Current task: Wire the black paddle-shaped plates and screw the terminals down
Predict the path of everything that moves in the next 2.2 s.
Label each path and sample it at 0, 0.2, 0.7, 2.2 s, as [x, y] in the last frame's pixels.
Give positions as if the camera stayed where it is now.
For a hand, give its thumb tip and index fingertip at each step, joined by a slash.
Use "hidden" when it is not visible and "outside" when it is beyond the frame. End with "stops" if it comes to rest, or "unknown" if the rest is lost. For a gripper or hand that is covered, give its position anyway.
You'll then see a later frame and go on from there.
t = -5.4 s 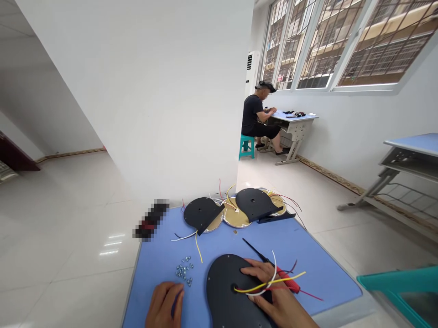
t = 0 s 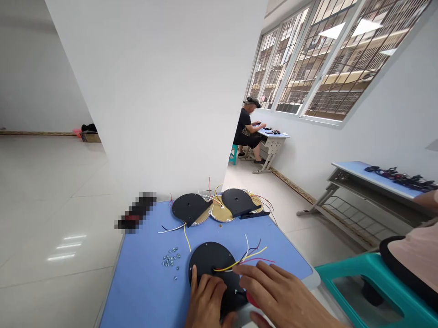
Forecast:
red-handled screwdriver: [249, 295] [248, 291] [247, 287] [253, 281]
left hand: [234, 312]/[229, 291] [218, 315]/[221, 272] [210, 313]/[205, 264] [209, 315]/[213, 254]
right hand: [249, 292]/[245, 293] [249, 286]/[256, 298] [248, 284]/[240, 279] [250, 281]/[239, 269]

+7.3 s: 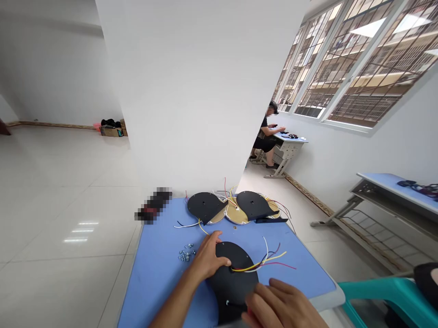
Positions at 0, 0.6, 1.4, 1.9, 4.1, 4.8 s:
red-handled screwdriver: [248, 314] [242, 304] [243, 309] hidden hidden [249, 248]
small silver screw: [227, 303] [226, 303] [227, 305] [228, 303] [259, 285] [259, 285]
left hand: [226, 265]/[222, 234] [225, 261]/[224, 237] [225, 260]/[226, 239] [224, 258]/[225, 239] [186, 242]/[186, 246] [209, 260]/[215, 258]
right hand: [246, 300]/[252, 313] [237, 297]/[245, 307] [238, 302]/[245, 313] [235, 300]/[241, 307] unknown

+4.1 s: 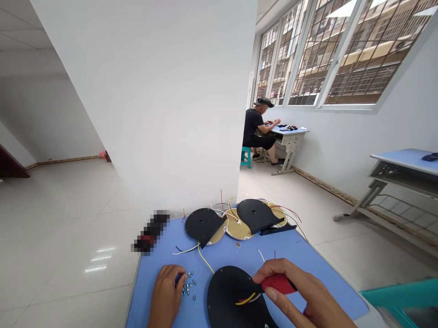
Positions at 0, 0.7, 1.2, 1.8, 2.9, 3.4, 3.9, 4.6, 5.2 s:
red-handled screwdriver: hidden [242, 283] [223, 251] [231, 245] [228, 250] [220, 257] [219, 259] [220, 260] [221, 264]
left hand: [185, 273]/[187, 276] [209, 294]/[216, 291] [217, 265]/[225, 265] [216, 264]/[217, 253] [216, 264]/[221, 258] [219, 268]/[224, 274] [220, 270]/[222, 267] [220, 273]/[223, 264] [221, 273]/[225, 268]

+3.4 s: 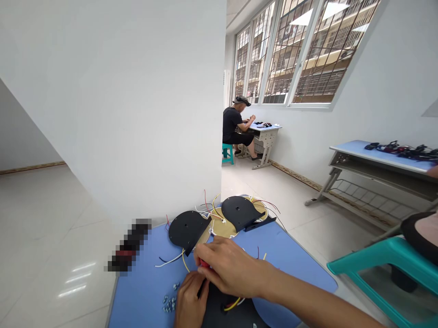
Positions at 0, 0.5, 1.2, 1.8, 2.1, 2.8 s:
left hand: [206, 276]/[211, 281] [207, 277]/[209, 273] [207, 280]/[210, 269] [208, 280]/[212, 273] [208, 281]/[213, 274] [207, 282]/[213, 277]
right hand: [201, 267]/[199, 269] [196, 267]/[200, 261] [199, 269]/[199, 261] [198, 278]/[196, 263] [201, 275]/[198, 263] [202, 271]/[203, 262]

